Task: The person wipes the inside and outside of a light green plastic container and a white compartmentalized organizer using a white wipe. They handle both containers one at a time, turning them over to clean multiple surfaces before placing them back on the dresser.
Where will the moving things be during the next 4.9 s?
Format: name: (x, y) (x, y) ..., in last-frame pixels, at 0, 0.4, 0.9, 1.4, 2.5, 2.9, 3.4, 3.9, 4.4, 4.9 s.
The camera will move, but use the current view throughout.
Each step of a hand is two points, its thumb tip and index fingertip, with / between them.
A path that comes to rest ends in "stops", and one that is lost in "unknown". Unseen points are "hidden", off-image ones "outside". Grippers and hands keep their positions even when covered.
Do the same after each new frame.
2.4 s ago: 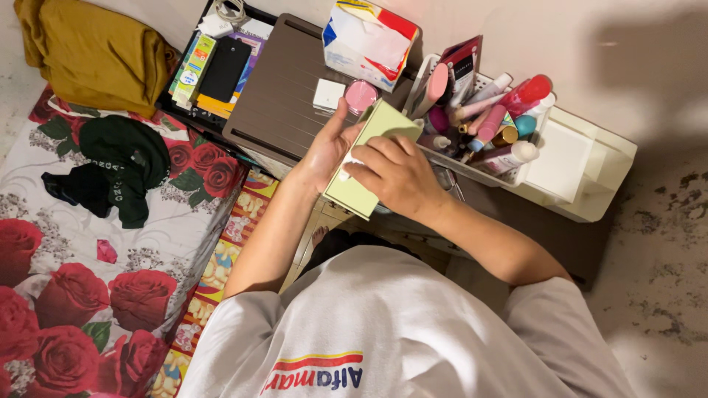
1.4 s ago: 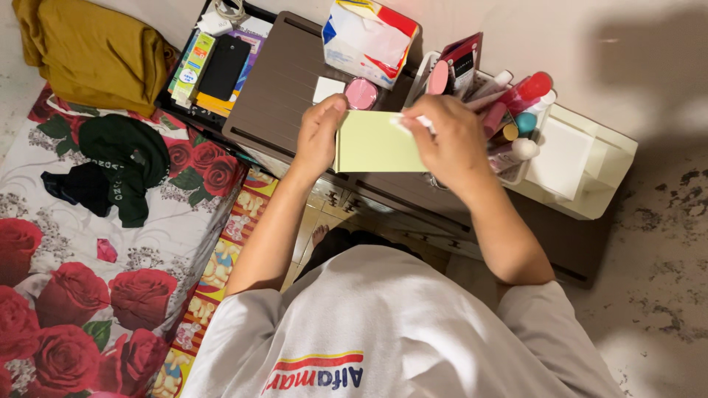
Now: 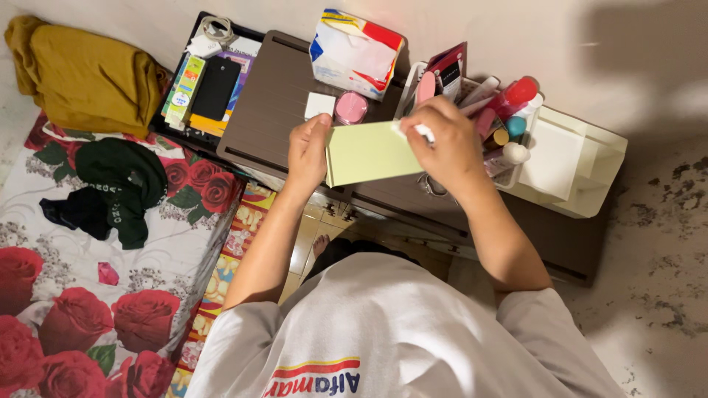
light green plastic container: (375, 151) (369, 153) (368, 146) (365, 142) (351, 122) (346, 123) (337, 116) (336, 168) (308, 132) (295, 115)
white wipe: (412, 130) (381, 136) (388, 130) (386, 131) (409, 71) (358, 126) (332, 170) (399, 106) (358, 194) (357, 132)
left hand: (324, 116)/(330, 143) (328, 122)/(333, 144) (334, 123)/(334, 144) (336, 120)/(341, 134) (277, 104)/(308, 108) (273, 106)/(304, 112) (260, 108)/(289, 109) (305, 117)/(324, 125) (278, 96)/(314, 100) (238, 92)/(281, 87)
right hand: (406, 127)/(408, 122) (379, 134)/(382, 131) (381, 127)/(385, 124) (377, 130)/(380, 126) (416, 90)/(418, 69) (371, 136)/(359, 116) (351, 172)/(330, 160) (414, 113)/(406, 95) (381, 187)/(358, 180) (369, 136)/(357, 123)

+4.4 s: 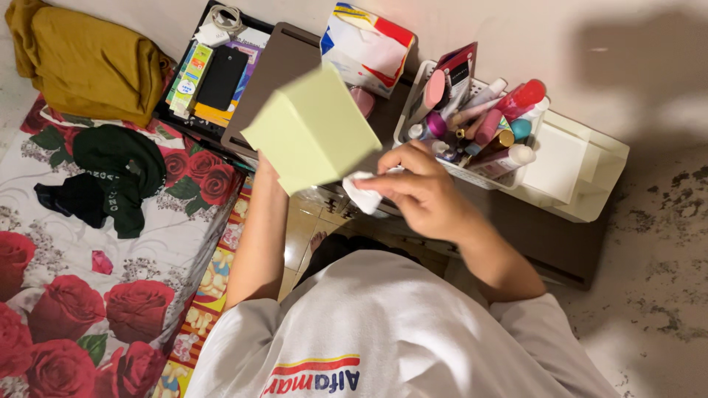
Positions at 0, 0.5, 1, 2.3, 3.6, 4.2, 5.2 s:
light green plastic container: (312, 130) (300, 113) (253, 103) (276, 113) (293, 122) stops
white compartmentalized organizer: (570, 166) (570, 166) (570, 166) (570, 166) (605, 162) outside (399, 57)
white wipe: (362, 192) (361, 131) (370, 132) (463, 138) (559, 199) (615, 226) (409, 166)
left hand: (281, 94)/(317, 99) (241, 89)/(284, 86) (282, 124)/(266, 127) (329, 133)/(300, 115) (455, 164)/(457, 139) (490, 159)/(490, 126) (299, 114)/(291, 94)
right hand: (385, 187)/(362, 178) (373, 135)/(361, 122) (382, 134)/(372, 124) (478, 143)/(471, 130) (573, 181)/(570, 186) (660, 205)/(658, 201) (402, 137)/(399, 145)

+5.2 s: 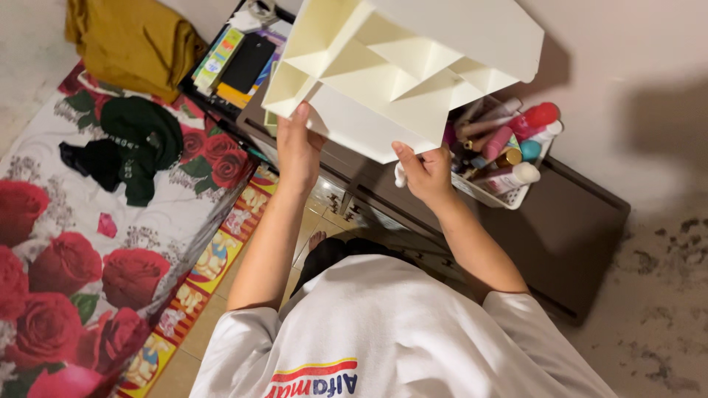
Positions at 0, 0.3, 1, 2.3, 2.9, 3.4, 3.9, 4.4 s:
white compartmentalized organizer: (398, 66) (297, 114) (297, 86) (153, 119) (149, 141) (151, 150) (165, 146) (122, 157)
white wipe: (400, 175) (390, 174) (365, 172) (311, 77) (193, 133) (149, 117) (156, 148) (153, 144)
left hand: (301, 108)/(299, 89) (223, 123)/(252, 91) (220, 124)/(232, 94) (160, 159)/(104, 124) (167, 181)/(103, 141) (178, 185)/(111, 141) (190, 181)/(125, 135) (201, 186)/(137, 140)
right hand: (397, 146)/(395, 153) (373, 155)/(369, 137) (358, 146)/(360, 143) (314, 82)/(315, 61) (191, 132)/(174, 122) (174, 138)/(148, 126) (179, 148)/(159, 139) (180, 157)/(152, 147)

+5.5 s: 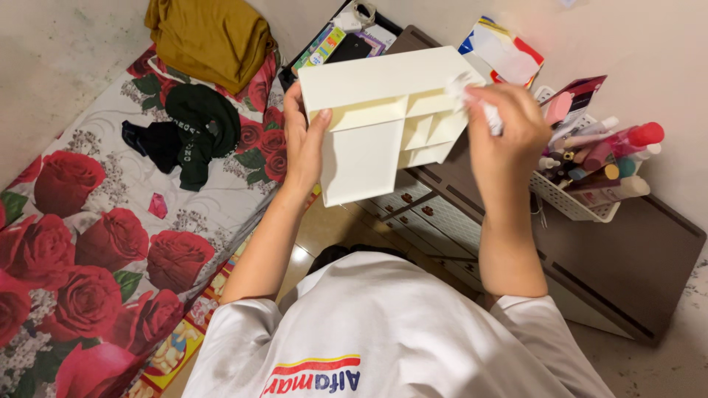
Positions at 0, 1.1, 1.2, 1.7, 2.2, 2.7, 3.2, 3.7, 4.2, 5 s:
white compartmentalized organizer: (387, 122) (390, 117) (387, 115) (386, 107) (391, 117) (390, 119) (363, 95) (368, 100) (373, 104) (378, 104)
white wipe: (473, 97) hidden hidden hidden (344, 88) (357, 88) (370, 87) (369, 91) (349, 90) (316, 90)
left hand: (327, 110)/(308, 80) (345, 77)/(333, 64) (341, 79)/(331, 61) (332, 77)/(326, 54) (341, 91)/(334, 56) (332, 88)/(337, 57) (304, 75)/(299, 42) (307, 64)/(303, 39) (336, 78)/(313, 31) (319, 71)/(317, 41)
right hand: (471, 103)/(472, 89) (350, 71)/(358, 92) (347, 69)/(352, 88) (317, 117)/(364, 69) (304, 117)/(345, 80) (294, 128)/(333, 79) (388, 108)/(385, 89) (398, 103)/(390, 89) (329, 101)/(355, 81) (335, 100)/(323, 83)

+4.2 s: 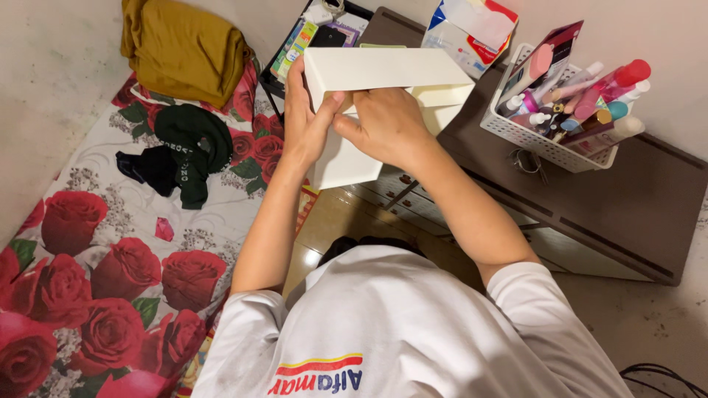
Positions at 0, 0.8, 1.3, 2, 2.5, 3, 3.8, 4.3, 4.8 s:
white compartmentalized organizer: (382, 111) (385, 109) (362, 87) (373, 93) (365, 101) (384, 96) (380, 99) (339, 80) (356, 88)
white wipe: (358, 104) (325, 111) (478, 59) (445, 98) (425, 121) hidden hidden (419, 134) hidden
left hand: (340, 93)/(308, 51) (322, 89)/(312, 58) (279, 73)/(276, 42) (308, 94)/(291, 45) (287, 96)/(294, 58) (308, 99)/(298, 49) (311, 104)/(300, 51) (253, 83)/(257, 52) (293, 90)/(275, 35)
right hand: (338, 118)/(359, 91) (346, 117)/(330, 103) (496, 91)/(484, 76) (399, 128)/(427, 70) (436, 131)/(427, 102) (397, 126)/(404, 72) (375, 141)/(377, 98) (437, 139)/(421, 121) (416, 108)/(420, 104)

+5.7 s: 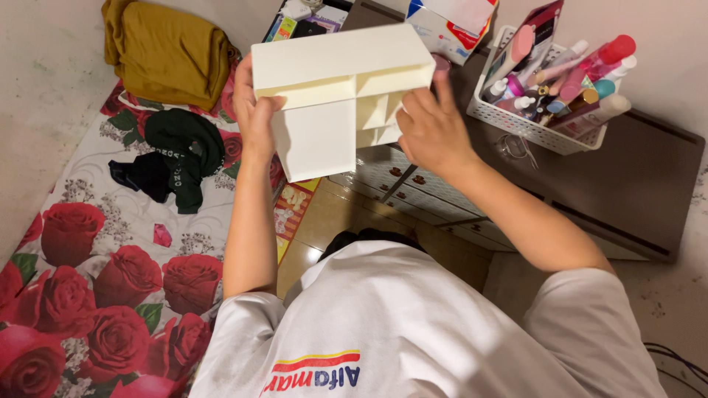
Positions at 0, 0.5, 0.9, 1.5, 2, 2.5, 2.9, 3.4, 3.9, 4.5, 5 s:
white compartmentalized organizer: (341, 97) (328, 87) (339, 88) (345, 95) (356, 100) (326, 99) (321, 84) (349, 87) (334, 89) (293, 75) (305, 79)
white wipe: hidden (436, 116) (399, 96) hidden hidden (383, 141) (375, 130) (399, 121) (395, 117) (376, 136) (372, 127)
left hand: (278, 99)/(262, 52) (255, 101)/(244, 57) (275, 99)/(252, 49) (286, 102)/(270, 48) (303, 108)/(282, 47) (263, 106)/(245, 63) (241, 91)/(241, 61) (284, 92)/(269, 51) (265, 104)/(248, 58) (210, 100)/(215, 65) (222, 97)/(231, 63)
right hand: (408, 127)/(409, 120) (439, 126)/(431, 110) (415, 104)/(409, 87) (407, 119)/(409, 109) (407, 126)/(406, 112) (407, 142)/(396, 133) (393, 140)/(382, 130) (392, 143)/(394, 132) (379, 140)/(377, 131) (390, 135)/(377, 125) (395, 126)/(385, 113)

